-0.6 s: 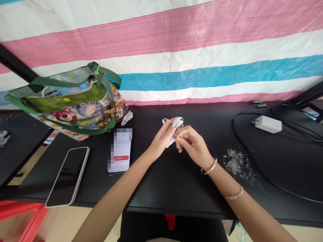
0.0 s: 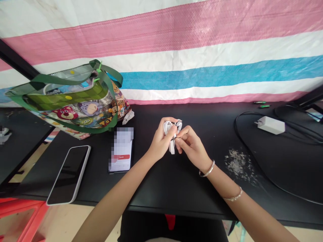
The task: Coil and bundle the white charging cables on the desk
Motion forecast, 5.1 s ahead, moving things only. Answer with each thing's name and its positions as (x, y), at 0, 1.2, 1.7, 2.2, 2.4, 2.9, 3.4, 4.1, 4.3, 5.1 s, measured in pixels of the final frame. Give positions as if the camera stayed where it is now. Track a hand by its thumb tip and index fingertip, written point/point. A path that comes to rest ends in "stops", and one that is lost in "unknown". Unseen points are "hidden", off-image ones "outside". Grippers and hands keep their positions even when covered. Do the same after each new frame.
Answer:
coiled white charging cable with black tie: (172, 137) (191, 125) (185, 128) (183, 129) (183, 129) (182, 130) (173, 140) (172, 141) (172, 141) (178, 140)
left hand: (175, 124)/(176, 123) (188, 137)/(190, 142) (184, 135)/(186, 127) (183, 134)/(179, 132) (182, 134)/(182, 128) (183, 133)/(181, 133) (182, 127)/(185, 128) (183, 126)/(182, 127) (182, 127)/(180, 128) (178, 124)/(174, 127)
right hand: (174, 137)/(180, 140) (194, 124)/(196, 128) (191, 129)/(192, 130) (190, 130)/(190, 130) (190, 129)/(190, 131) (183, 130)/(188, 132) (177, 141)/(179, 146) (178, 142)/(180, 145) (178, 142)/(180, 144) (182, 137)/(182, 141)

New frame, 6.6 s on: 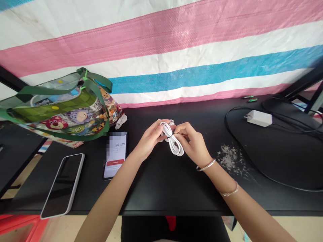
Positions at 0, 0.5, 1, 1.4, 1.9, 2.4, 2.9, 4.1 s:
left hand: (166, 124)/(170, 123) (168, 129)/(168, 122) (169, 129)/(171, 121) (169, 129)/(169, 123) (169, 128)/(170, 125) (166, 127)/(170, 124) (168, 130)/(168, 129) (171, 133)/(171, 135)

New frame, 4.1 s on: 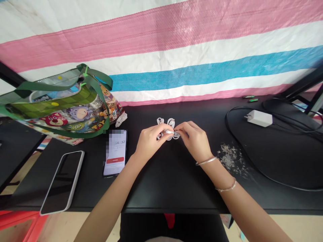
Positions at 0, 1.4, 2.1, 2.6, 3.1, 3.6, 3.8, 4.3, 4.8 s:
coiled white charging cable with black tie: (170, 133) (179, 126) (172, 131) (174, 134) (173, 134) (170, 134) (169, 134) stops
left hand: (172, 132)/(172, 133) (170, 137)/(184, 137) (170, 130)/(172, 128) (174, 128)/(173, 140) (177, 128)/(181, 129) (173, 127)/(177, 124) (172, 128)/(173, 124) (169, 130)/(167, 124) (168, 131)/(164, 124)
right hand: (177, 128)/(173, 134) (179, 125)/(183, 127) (174, 129)/(178, 130) (175, 133)/(177, 133) (174, 134)/(177, 134) (172, 134)/(174, 135) (171, 135)/(173, 136) (169, 137)/(171, 137) (168, 136)/(173, 137)

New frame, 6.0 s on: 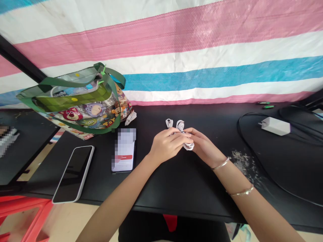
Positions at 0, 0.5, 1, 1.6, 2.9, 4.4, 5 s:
coiled white charging cable with black tie: (186, 140) (178, 129) (183, 127) (191, 130) (175, 124) stops
left hand: (183, 138)/(191, 147) (179, 131)/(179, 126) (177, 128)/(177, 122) (173, 134)/(179, 130) (177, 129)/(177, 134) (177, 129)/(175, 134) (178, 132)/(179, 133)
right hand: (182, 135)/(184, 133) (183, 131)/(181, 130) (182, 133)/(182, 130) (192, 132)/(195, 131) (180, 135)/(181, 131) (179, 135)/(180, 133) (182, 134)/(180, 135)

